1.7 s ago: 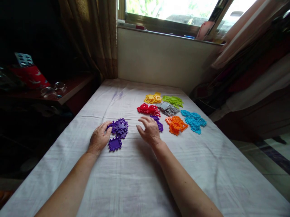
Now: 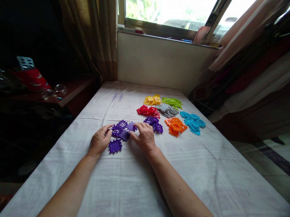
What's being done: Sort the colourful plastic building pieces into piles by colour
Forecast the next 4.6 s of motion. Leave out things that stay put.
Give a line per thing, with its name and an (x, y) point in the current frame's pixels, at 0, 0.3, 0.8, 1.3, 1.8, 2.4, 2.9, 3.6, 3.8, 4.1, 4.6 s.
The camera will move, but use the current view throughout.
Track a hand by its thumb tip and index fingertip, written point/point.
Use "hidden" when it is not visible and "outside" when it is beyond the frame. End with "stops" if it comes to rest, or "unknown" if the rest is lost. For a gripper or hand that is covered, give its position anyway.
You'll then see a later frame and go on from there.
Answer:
purple open frame piece: hidden hidden hidden hidden hidden hidden (127, 134) (127, 134) (127, 134) (128, 135) (144, 126)
purple lattice piece: hidden (119, 134) (119, 134) (119, 134) (119, 134) (127, 134) (149, 122) hidden hidden hidden hidden
solid purple square piece: (125, 135) (125, 135) (125, 135) (146, 123) (159, 128) hidden hidden hidden hidden hidden hidden
solid purple square piece: (131, 127) (155, 125) (155, 127) hidden hidden hidden hidden hidden hidden hidden hidden
left hand: (111, 130)/(113, 125) (111, 131)/(113, 125) (111, 131)/(113, 126) (112, 132)/(113, 127) (115, 132)/(115, 127) (121, 137)/(123, 130) (121, 136)/(122, 130) (116, 133)/(117, 128) stops
right hand: (131, 132)/(133, 127) (152, 127)/(156, 124) (134, 137)/(135, 132) (145, 129)/(147, 124) (156, 125)/(160, 124) (130, 138)/(129, 135) (151, 126)/(151, 124) (131, 137)/(131, 133) (130, 138)/(129, 137) (129, 139)/(128, 137) (143, 129)/(142, 127)

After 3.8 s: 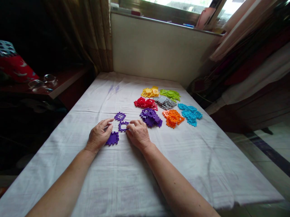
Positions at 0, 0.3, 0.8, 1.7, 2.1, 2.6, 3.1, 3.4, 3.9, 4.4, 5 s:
solid purple square piece: (112, 139) (112, 139) (112, 139) (112, 139) (112, 139) (119, 130) (151, 116) (151, 115) hidden hidden hidden
purple window piece: (120, 116) (120, 116) (120, 116) (137, 114) (140, 118) hidden hidden hidden hidden hidden hidden
purple open frame piece: (124, 127) (124, 127) (141, 118) hidden hidden hidden hidden hidden hidden hidden hidden
pile of blue pieces: (190, 113) (190, 113) (190, 113) (190, 113) (190, 113) (190, 113) (190, 113) (190, 113) (190, 113) (187, 114) (154, 117)
left hand: (112, 125)/(114, 120) (112, 125)/(113, 120) (112, 125)/(114, 120) (107, 123)/(108, 117) (107, 123)/(108, 117) (107, 123)/(108, 117) (106, 123)/(107, 118) (106, 122)/(107, 118) (107, 123)/(105, 118) stops
right hand: (127, 131)/(126, 129) (126, 131)/(125, 129) (140, 121)/(139, 119) (136, 119)/(138, 114) (135, 122)/(136, 119) (119, 134)/(121, 126) (148, 116)/(150, 113) (158, 115)/(158, 113) (199, 108)/(198, 105) (186, 107)/(184, 107) (151, 106)/(149, 106)

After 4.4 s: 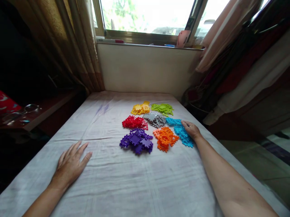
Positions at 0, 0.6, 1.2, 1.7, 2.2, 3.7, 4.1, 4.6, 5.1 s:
pile of blue pieces: (181, 131) (145, 138) (142, 146) (142, 146) (142, 146) (142, 146) (146, 140) hidden hidden
pile of green pieces: (162, 109) (162, 109) (161, 110) (146, 113) (140, 115) (131, 121) (133, 118) stops
left hand: (88, 153)/(86, 145) (87, 153)/(86, 145) (85, 160)/(85, 146) (87, 159)/(86, 145) (87, 160)/(86, 145) (90, 154)/(88, 142) (112, 182)/(109, 153) (124, 157)/(120, 140) (101, 130)/(101, 127)
right hand: (180, 122)/(179, 122) (139, 127)/(138, 126) (163, 103)/(167, 104) (147, 111)/(146, 109) unknown

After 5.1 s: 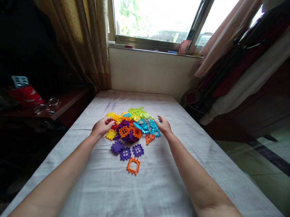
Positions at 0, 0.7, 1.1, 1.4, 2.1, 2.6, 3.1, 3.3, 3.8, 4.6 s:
pile of green pieces: (140, 113) (140, 113) (140, 113) (135, 115) (120, 120) hidden hidden hidden hidden hidden
left hand: (114, 122)/(113, 120) (113, 124)/(111, 121) (99, 126)/(101, 123) (104, 127)/(103, 122) (104, 129)/(104, 124) (113, 147)/(110, 136) (129, 157)/(127, 141) (122, 140)/(119, 131) (95, 134)/(94, 129) (97, 135)/(96, 130)
right hand: (154, 120)/(156, 116) (137, 121)/(140, 117) (123, 115)/(124, 114) (136, 111)/(142, 109) (119, 140)/(116, 133) (127, 142)/(128, 129) (149, 130)/(147, 127) (152, 134)/(149, 132) (144, 138)/(141, 135) (137, 139)/(134, 137)

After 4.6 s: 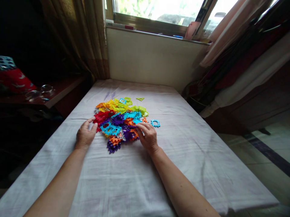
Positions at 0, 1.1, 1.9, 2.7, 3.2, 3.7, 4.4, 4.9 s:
solid purple square piece: hidden hidden (129, 134) (166, 120) (166, 120) (166, 120) (166, 120) hidden
purple window piece: hidden hidden hidden hidden hidden (131, 137) (128, 138) (171, 121)
left hand: (96, 124)/(94, 119) (96, 124)/(96, 119) (97, 124)/(97, 120) (97, 124)/(97, 120) (119, 142)/(120, 132) (112, 135)/(113, 131) (100, 130)/(103, 127) (110, 133)/(109, 132)
right hand: (138, 128)/(135, 126) (148, 126)/(147, 123) (133, 132)/(133, 134) (170, 121)/(171, 119) (132, 136)/(131, 131) (138, 134)/(135, 132) (129, 140)/(129, 140) (177, 120)/(175, 121)

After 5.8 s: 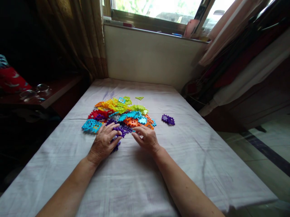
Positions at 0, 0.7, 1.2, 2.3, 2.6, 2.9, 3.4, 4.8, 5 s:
purple open frame piece: (126, 130) (166, 117) (168, 120) hidden hidden hidden hidden hidden hidden
solid purple square piece: (113, 144) (113, 144) (113, 144) (121, 133) (128, 137) (165, 120) (164, 127) stops
purple window piece: hidden hidden hidden (113, 146) (113, 146) (113, 146) (112, 145) (171, 120) hidden
left hand: (120, 137)/(121, 136) (116, 141)/(118, 136) (104, 134)/(105, 130) (116, 133)/(117, 132) (122, 137)/(123, 135) (117, 142)/(113, 136) (113, 152)/(114, 139) (113, 134)/(113, 129) (113, 135)/(113, 129)
right hand: (134, 132)/(132, 131) (170, 118)/(168, 120) (174, 120)/(177, 118) (134, 133)/(132, 129) (134, 132)/(133, 134) (168, 120)/(167, 121) (168, 125)/(167, 128) (175, 119)/(174, 118) unknown

